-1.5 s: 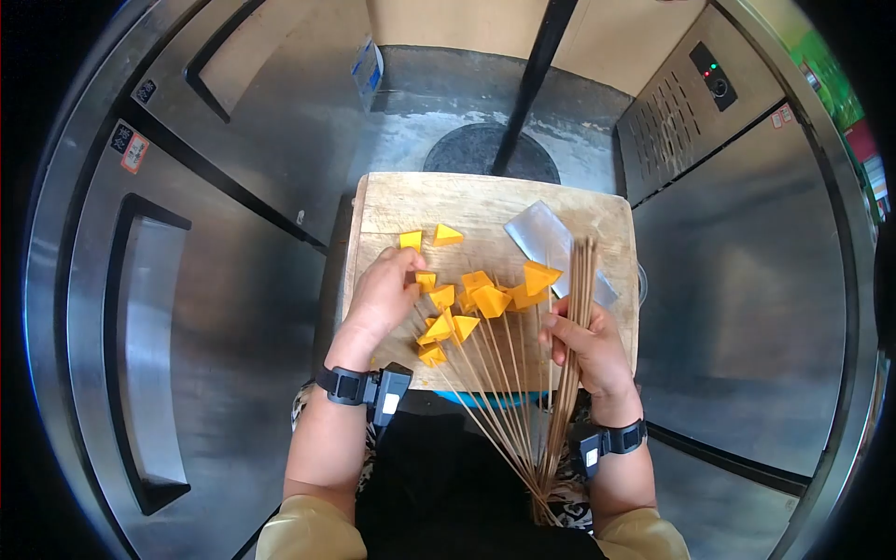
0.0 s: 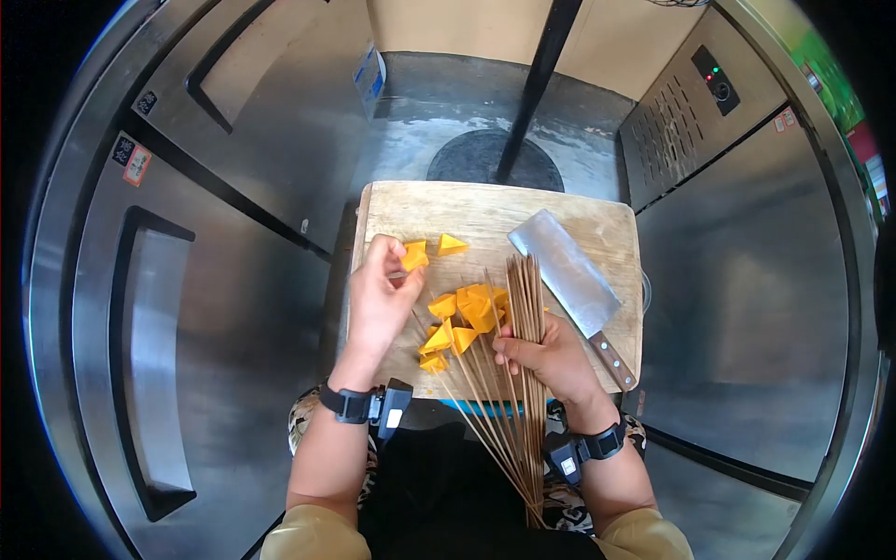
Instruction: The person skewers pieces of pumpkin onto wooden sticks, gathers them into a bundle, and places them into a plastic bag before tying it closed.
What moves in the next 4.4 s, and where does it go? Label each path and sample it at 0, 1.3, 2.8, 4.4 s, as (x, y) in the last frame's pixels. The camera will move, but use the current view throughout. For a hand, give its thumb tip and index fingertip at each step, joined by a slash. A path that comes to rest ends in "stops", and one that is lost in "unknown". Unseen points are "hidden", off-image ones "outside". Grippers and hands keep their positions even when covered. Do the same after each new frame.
bundle of bare wooden skewers: (531, 375) (528, 373) (552, 383) (534, 298)
bunch of pumpkin-tipped skewers: (469, 357) (482, 355) (491, 361) (571, 345)
orange pumpkin wedge: (413, 260) (464, 279) hidden hidden
left hand: (421, 269)/(410, 257) (462, 296)/(469, 263) (434, 267)/(432, 241) (455, 269)/(466, 248)

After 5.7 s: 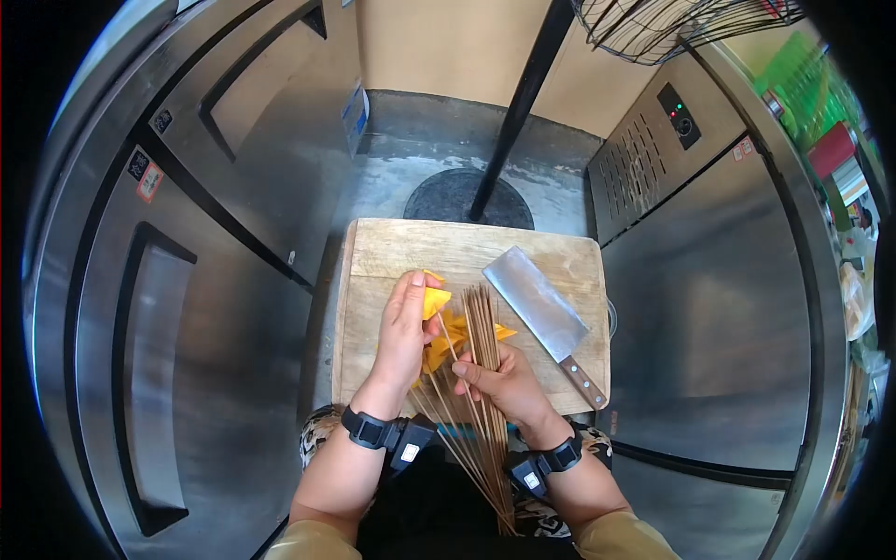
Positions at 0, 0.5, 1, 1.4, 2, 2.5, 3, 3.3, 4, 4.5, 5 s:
bundle of bare wooden skewers: (490, 392) (489, 391) (489, 393) (487, 393) (488, 397) (491, 395) (493, 393) (498, 393) (522, 388) (519, 391) (484, 390)
orange pumpkin wedge: (435, 300) (418, 292) (428, 302) (430, 298) (427, 307) (434, 320) (434, 313) (442, 319) (487, 323) (469, 332) hidden
orange pumpkin wedge: (433, 274) (433, 274) (433, 274) (433, 274) (433, 274) (433, 274) (433, 274) (433, 274) (432, 278) (415, 268) (417, 286)
left hand: (415, 274)/(439, 287) (399, 270)/(417, 271) (409, 278)/(425, 285) (415, 278)/(425, 284) (426, 291)/(432, 297) (444, 306)/(446, 311) (431, 296)/(439, 305) (445, 303)/(449, 313) (421, 286)/(424, 261) (417, 281)/(414, 265) (404, 279)/(412, 267)
right hand: (457, 366)/(458, 364) (458, 364)/(461, 362) (456, 369)/(458, 369) (454, 371)/(455, 368) (454, 374)/(457, 370) (458, 372)/(461, 368) (461, 367)/(460, 360) (468, 368)/(467, 363) (499, 355)/(503, 344) (491, 368)/(492, 360) (447, 364)/(449, 359)

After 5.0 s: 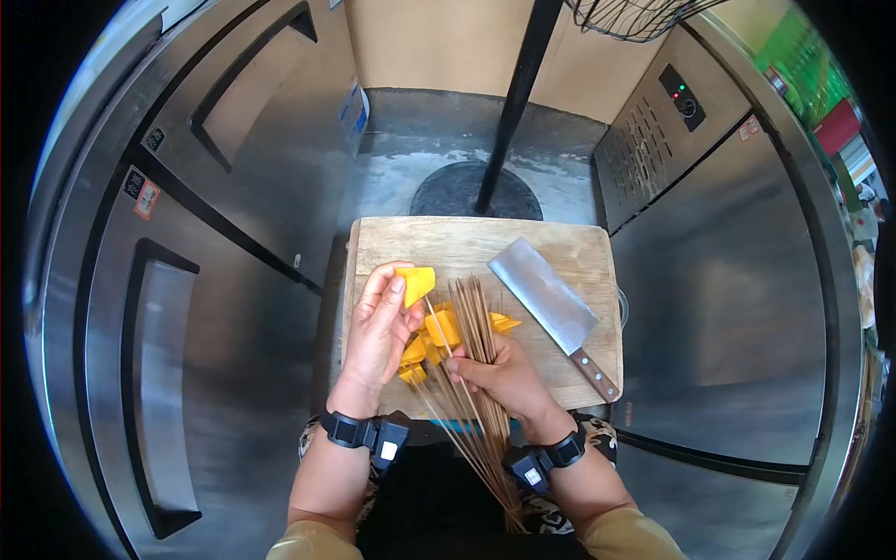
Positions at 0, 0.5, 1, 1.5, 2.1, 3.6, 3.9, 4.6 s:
bundle of bare wooden skewers: (489, 388) (479, 389) (476, 390) (470, 394) (481, 383) (517, 426) (512, 403) (494, 439)
bunch of pumpkin-tipped skewers: (445, 371) (438, 372) (437, 368) (435, 371) (450, 370) (458, 423) (457, 408) (454, 478)
orange pumpkin wedge: (416, 284) (404, 293) (403, 303) (397, 318) (430, 327) hidden hidden hidden
left hand: (401, 278)/(410, 266) (383, 274)/(399, 279) (393, 291)/(407, 291) (384, 302)/(401, 306) (434, 320)/(422, 309) (487, 465)/(496, 448) (478, 454)/(491, 432) (473, 494)/(486, 502)
right hand: (450, 363)/(452, 357) (439, 365)/(443, 360) (441, 373)/(444, 370) (437, 382)/(439, 377) (446, 362)/(451, 354) (485, 432)/(491, 437) (487, 445)/(485, 438) (489, 500)/(488, 495)

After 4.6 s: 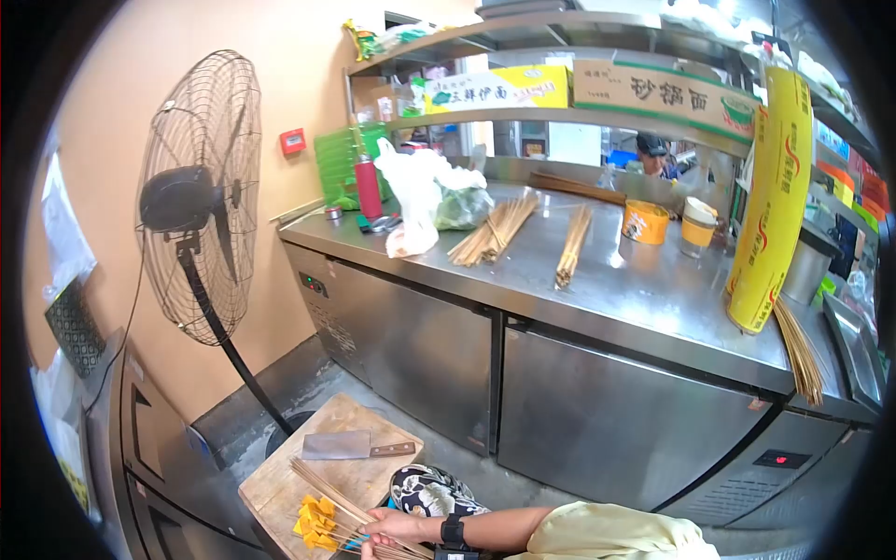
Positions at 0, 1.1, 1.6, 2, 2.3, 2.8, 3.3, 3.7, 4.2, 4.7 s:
bundle of bare wooden skewers: (357, 512) (432, 341) (309, 457) (312, 481) stops
bunch of pumpkin-tipped skewers: (343, 535) (291, 504) outside outside (240, 556) (240, 559) (244, 558) (278, 548) (249, 532) (319, 515)
left hand: (369, 539)/(377, 537) (333, 522)/(339, 536) outside outside outside outside outside (320, 555)/(321, 553) (286, 526)/(290, 529) (361, 539)/(347, 528)
right hand: (361, 527)/(364, 529) (388, 373)/(386, 383) (359, 497)/(365, 493) (332, 503)/(336, 495) (333, 499)/(335, 486) (300, 537)/(287, 531) outside outside outside outside/(337, 558)

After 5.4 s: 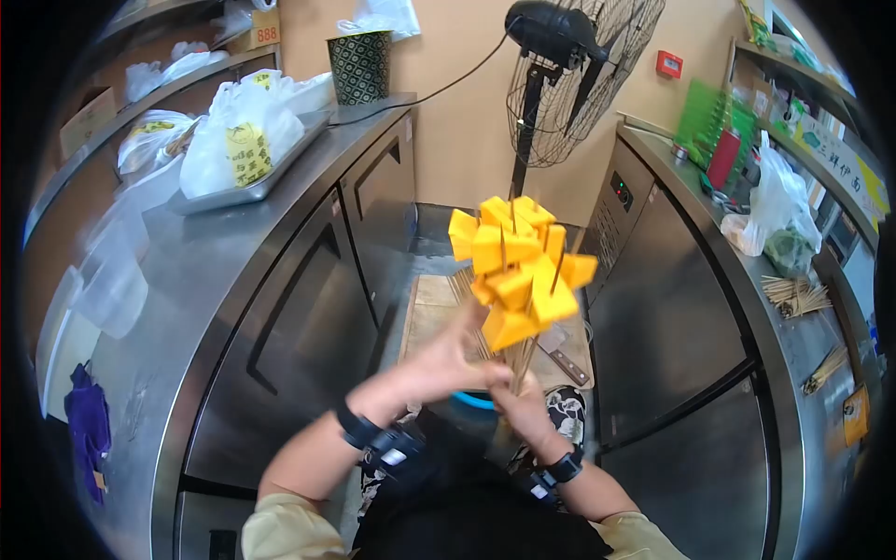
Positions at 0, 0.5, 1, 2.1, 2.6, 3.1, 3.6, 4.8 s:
bunch of pumpkin-tipped skewers: (515, 315) (597, 321) (610, 311) (469, 284) (500, 298) (515, 302) (523, 301) (685, 324)
bundle of white plastic bags: (241, 140) (246, 136) (280, 101) (426, 338) (431, 332) (443, 331) (424, 325) (449, 328)
single white plastic bag: hidden hidden hidden (458, 326) (464, 336) (478, 334) (473, 332) (575, 372)
left hand: (511, 367)/(507, 310) (243, 128)/(217, 106) (291, 38)/(297, 29) (440, 371)/(454, 368) (428, 334)/(420, 310) (408, 302)/(412, 299) (378, 308)/(382, 303) (450, 345)/(421, 298)
right hand: (489, 383)/(488, 374) (559, 390)/(566, 387) (571, 380)/(576, 387) (466, 333)/(467, 332) (490, 350)/(491, 355) (502, 356)/(502, 361) (509, 356)/(509, 352) (636, 380)/(641, 382)

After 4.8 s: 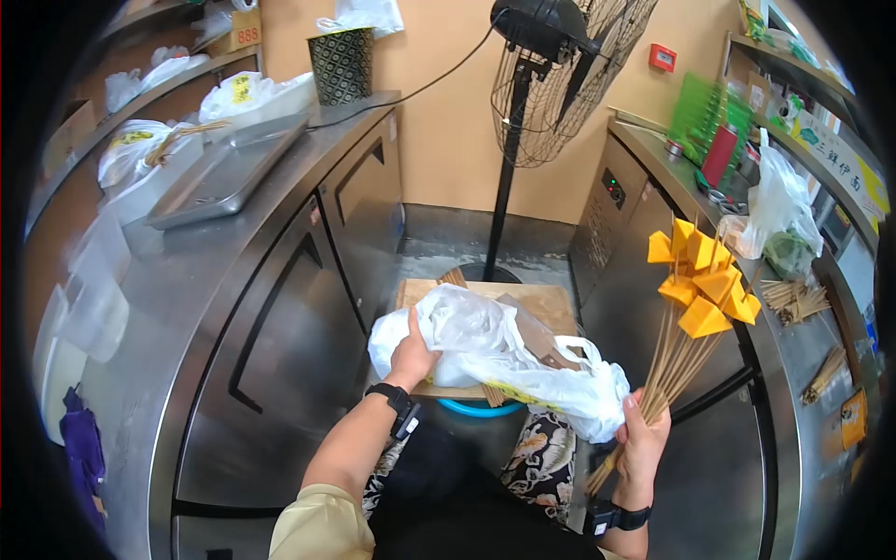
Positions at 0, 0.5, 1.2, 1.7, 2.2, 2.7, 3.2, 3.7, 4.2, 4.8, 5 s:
bunch of pumpkin-tipped skewers: (683, 339) (684, 343) (666, 330) (687, 340) (557, 312) (602, 300) (615, 298) (502, 406) (509, 396) (488, 416) (499, 415)
bundle of white plastic bags: (437, 336) (417, 266) (220, 143) stops
single white plastic bag: (567, 389) (557, 398) (519, 386) (495, 362) (465, 394) (477, 412) (449, 403) (406, 384) (385, 388) (384, 402) (378, 417)
left hand: (437, 356)/(406, 308) (379, 275)/(385, 259) (262, 122)/(230, 85) (441, 358)/(444, 353) (448, 353)/(452, 359) (436, 434)/(442, 425) (403, 369)/(416, 362) (360, 342)/(389, 341) (325, 358)/(354, 354) (330, 365)/(359, 361) (320, 393)/(347, 389)
right hand: (631, 397)/(636, 398) (629, 405)/(636, 405) (601, 394)/(605, 392) (606, 381)/(614, 373) (506, 394)/(521, 370) (553, 361)/(566, 350) (569, 379)/(572, 360) (533, 474)/(531, 443) (532, 470)/(537, 435) (528, 478)/(528, 446) (526, 480)/(521, 456)

